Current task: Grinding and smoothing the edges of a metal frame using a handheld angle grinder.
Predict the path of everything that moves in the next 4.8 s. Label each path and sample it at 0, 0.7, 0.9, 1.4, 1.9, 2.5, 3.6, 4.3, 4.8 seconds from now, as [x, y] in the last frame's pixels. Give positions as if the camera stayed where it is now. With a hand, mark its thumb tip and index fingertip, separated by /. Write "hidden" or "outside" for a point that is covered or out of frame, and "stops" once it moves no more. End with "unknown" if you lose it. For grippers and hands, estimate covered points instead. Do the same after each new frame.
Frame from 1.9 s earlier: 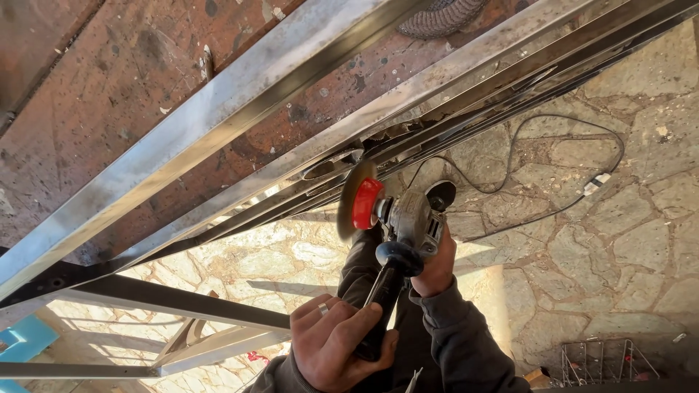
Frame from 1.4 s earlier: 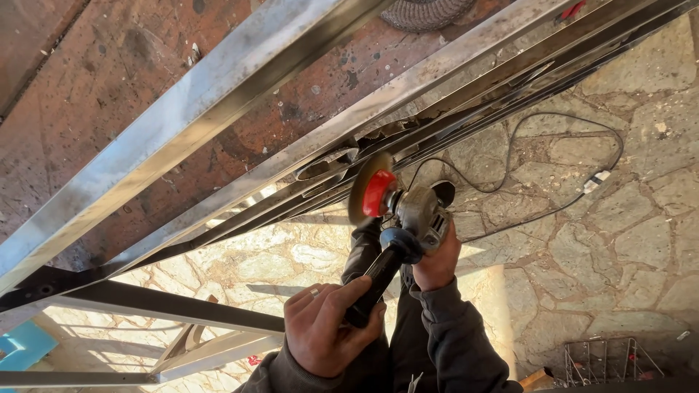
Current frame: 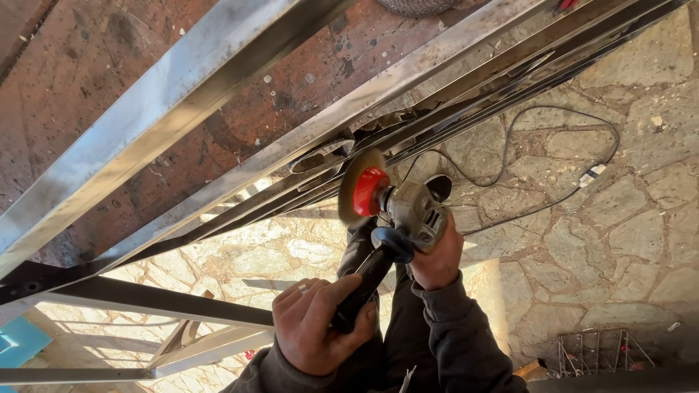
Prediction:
angle grinder with red wire cup brush: [414, 213] [425, 208] [431, 206] [431, 205] [411, 213] [437, 211] [429, 217] [432, 214] [414, 221]
left hand: [369, 302]/[352, 275] [381, 299]/[362, 273] [381, 293]/[362, 266] [379, 292]/[358, 269] [379, 309]/[360, 288] [387, 306]/[367, 280] [376, 301]/[358, 276] [386, 312]/[363, 283] [374, 327]/[351, 299]
right hand: [389, 234]/[420, 207] [400, 228]/[427, 203] [402, 227]/[435, 200] [403, 225]/[434, 199] [383, 241]/[411, 209] [408, 231]/[443, 206] [399, 238]/[435, 209] [405, 235]/[435, 208] [392, 247]/[421, 213]

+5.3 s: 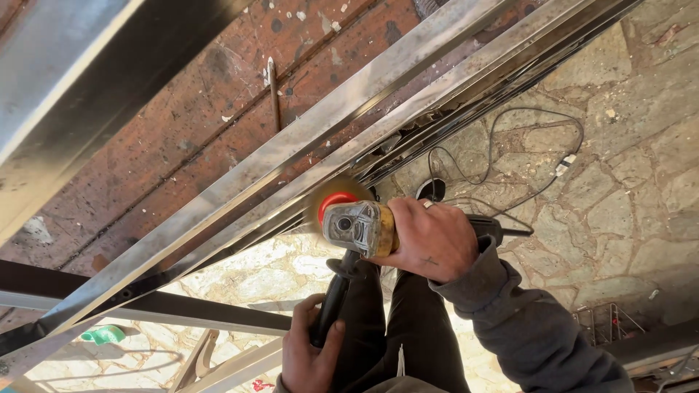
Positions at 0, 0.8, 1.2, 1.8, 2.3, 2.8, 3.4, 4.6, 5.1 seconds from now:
angle grinder with red wire cup brush: [374, 229] [384, 203] [386, 219] [360, 232] [354, 245] [333, 254] [347, 249] [365, 253] [365, 252]
left hand: [339, 324]/[320, 295] [345, 292]/[335, 269] [335, 296]/[326, 274] [297, 307]/[289, 284] [287, 312]/[273, 296] [276, 329]/[259, 317] [292, 327]/[273, 310] [322, 341]/[308, 328] [321, 346]/[306, 330]
right hand: [371, 259]/[397, 205] [374, 235]/[406, 174] [378, 255]/[417, 193] [362, 262]/[402, 214] [368, 272]/[408, 221] [365, 280]/[393, 214] [379, 275]/[407, 217] [408, 278]/[423, 215] [410, 276]/[423, 219]

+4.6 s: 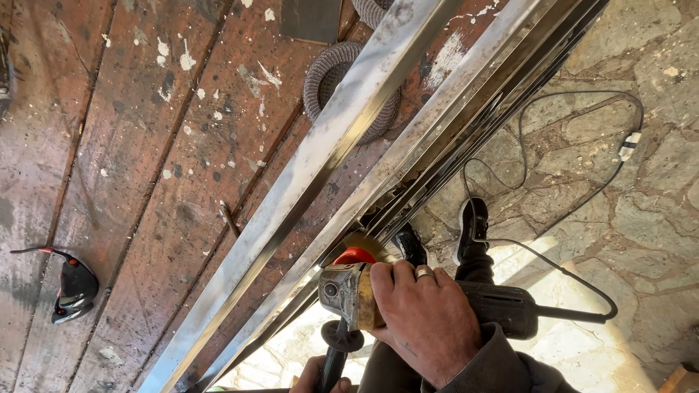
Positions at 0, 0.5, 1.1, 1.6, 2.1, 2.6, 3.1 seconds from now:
angle grinder with red wire cup brush: [364, 295] [366, 293] [453, 275] [402, 245] [417, 247] [431, 252] [440, 260]
left hand: [346, 374]/[336, 360] [347, 377]/[335, 361] [389, 364]/[378, 328] [376, 344]/[352, 311] [386, 348]/[369, 309] [401, 355]/[386, 313] [421, 354]/[418, 331]
right hand: [373, 339]/[385, 271] [376, 335]/[388, 273] [436, 300]/[473, 265] [383, 269]/[398, 242] [397, 267]/[418, 242] [409, 262]/[418, 249] [449, 254]/[425, 249]

